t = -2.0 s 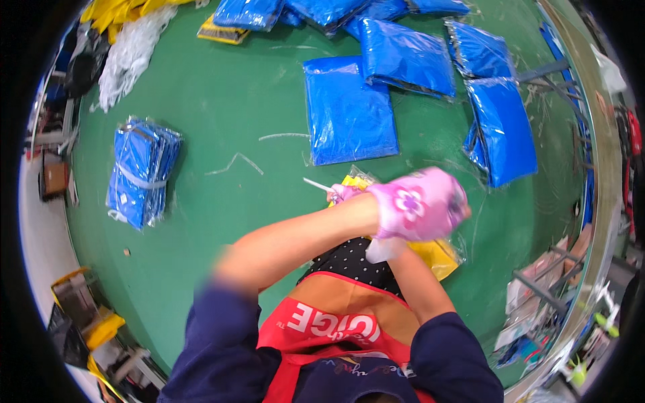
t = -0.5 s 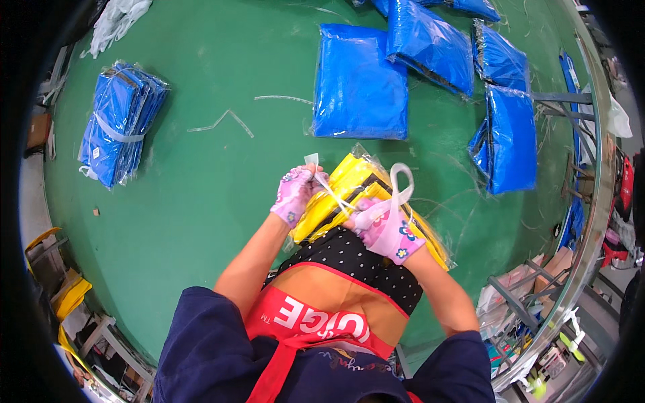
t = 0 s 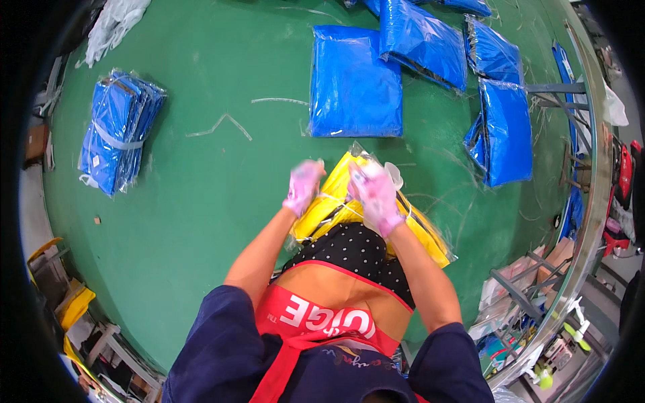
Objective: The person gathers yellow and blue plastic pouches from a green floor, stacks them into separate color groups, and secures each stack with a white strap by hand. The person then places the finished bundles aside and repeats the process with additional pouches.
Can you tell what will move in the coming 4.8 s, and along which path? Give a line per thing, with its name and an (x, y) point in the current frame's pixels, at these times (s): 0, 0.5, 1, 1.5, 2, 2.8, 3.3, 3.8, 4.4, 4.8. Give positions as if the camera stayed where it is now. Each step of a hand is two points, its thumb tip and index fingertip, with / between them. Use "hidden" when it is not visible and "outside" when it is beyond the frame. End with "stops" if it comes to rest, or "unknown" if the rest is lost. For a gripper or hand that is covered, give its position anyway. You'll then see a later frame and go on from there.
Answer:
white tying strap: (346, 205) (325, 187) (313, 192) (296, 197) (318, 197) (317, 202) (318, 196) (319, 189) (321, 187) (316, 186)
left hand: (325, 175)/(320, 176) (320, 171)/(323, 176) (271, 167)/(274, 175) (243, 212)/(237, 205) (328, 197)/(329, 193) (331, 192)/(333, 190) (320, 181)/(323, 178) (323, 190)/(323, 186) (305, 156)/(309, 156) (311, 150)/(313, 151)
right hand: (345, 170)/(350, 180) (314, 197)/(322, 191) (326, 194)/(327, 198) (332, 192)/(327, 193) (332, 193)/(334, 191) (339, 182)/(334, 177) (338, 187)/(336, 183) (337, 187)/(336, 183) (337, 188)/(335, 183) (328, 210)/(327, 209)

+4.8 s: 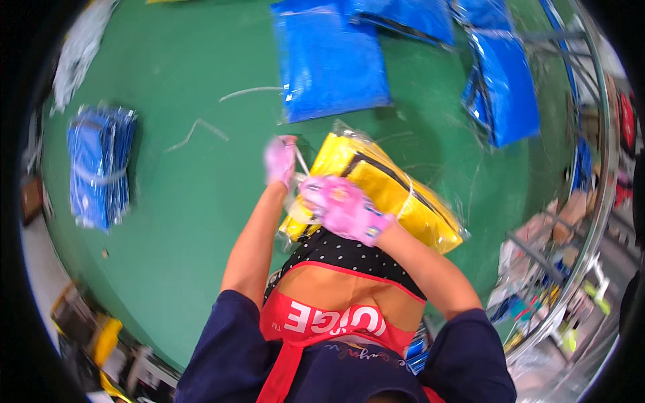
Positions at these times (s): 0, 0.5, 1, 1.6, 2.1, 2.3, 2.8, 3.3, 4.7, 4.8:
bundle of yellow pouches: (373, 196) (398, 211) (396, 193) (393, 198) (384, 198) (384, 198) (384, 198) (384, 198) (137, 163) (136, 162)
white tying strap: (303, 176) (406, 221) (401, 203) (393, 194) (326, 156) (322, 161) (318, 167) (320, 168) (142, 154) (143, 154)
small orange thread snips: hidden (431, 293) (431, 293) (428, 278) (411, 252) (321, 224) (279, 212) (473, 266) hidden hidden
left hand: (293, 138)/(296, 138) (340, 195)/(351, 170) (394, 192)/(393, 180) (412, 193)/(432, 153) (288, 167)/(286, 164) (275, 189)/(274, 193) (263, 195)/(267, 201) (292, 202)/(292, 182) (172, 195)/(154, 173) (169, 189)/(155, 170)
right hand: (318, 202)/(317, 200) (433, 246)/(434, 241) (413, 221)/(420, 212) (423, 275)/(426, 272) (407, 236)/(387, 230) (324, 210)/(308, 222) (282, 195)/(271, 208) (455, 236)/(447, 224) (449, 93)/(470, 84) (461, 98)/(490, 90)

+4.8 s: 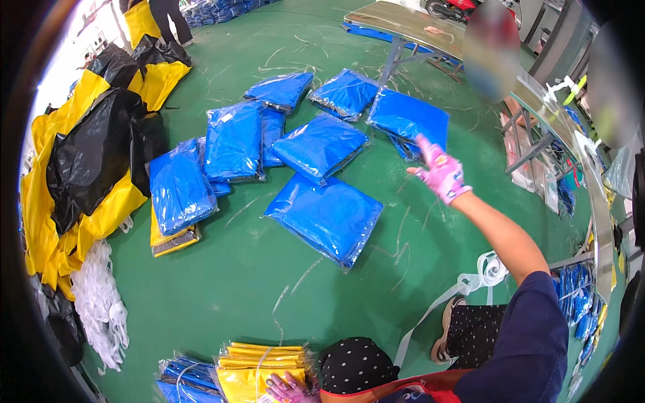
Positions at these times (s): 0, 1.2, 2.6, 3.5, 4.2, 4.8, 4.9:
small orange thread snips: hidden hidden (523, 254) (516, 306) (514, 251) (494, 244) (496, 241)
roll of white strap: (492, 268) (492, 268) (519, 255) (535, 244) stops
long white strap length: hidden hidden (516, 298) (513, 316) (463, 286) (449, 214) (438, 211)
left hand: (303, 379)/(281, 373) (279, 367)/(268, 362) (366, 157)/(357, 158) (484, 209)/(488, 202) (440, 290)/(437, 291) (354, 145)/(347, 145) (287, 126)/(291, 123)
right hand: (414, 168)/(418, 147) (386, 208)/(391, 201) (527, 258)/(525, 245) (506, 308)/(511, 309) (504, 258)/(506, 250) (490, 249)/(490, 240) (494, 246)/(492, 243)

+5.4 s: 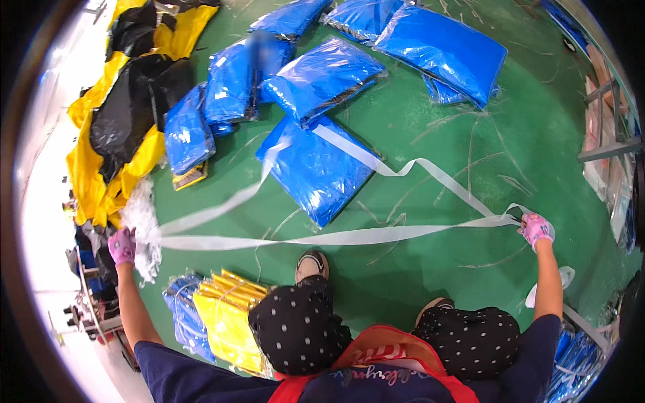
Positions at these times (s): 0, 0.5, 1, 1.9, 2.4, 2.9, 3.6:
small orange thread snips: (517, 221) (431, 153) hidden hidden hidden hidden hidden
long white strap length: (328, 239) (318, 197) (318, 197) (318, 197) (318, 197) (273, 177) (284, 171)
flat pack of blue pouches: (317, 168) (317, 168) (323, 169) (212, 98) (357, 181) (357, 181) (355, 187)
left hand: (135, 224)/(129, 231) (201, 225)/(198, 208) (291, 164)/(288, 168) (181, 100)/(175, 102) (264, 192)/(255, 180) (194, 223)/(195, 220) (316, 179)/(296, 159)
right hand: (529, 224)/(532, 222) (425, 166)/(436, 158) (479, 168)/(477, 166) (422, 161)/(437, 143) (414, 178)/(425, 168) (445, 173)/(446, 164) (377, 177)/(394, 161)

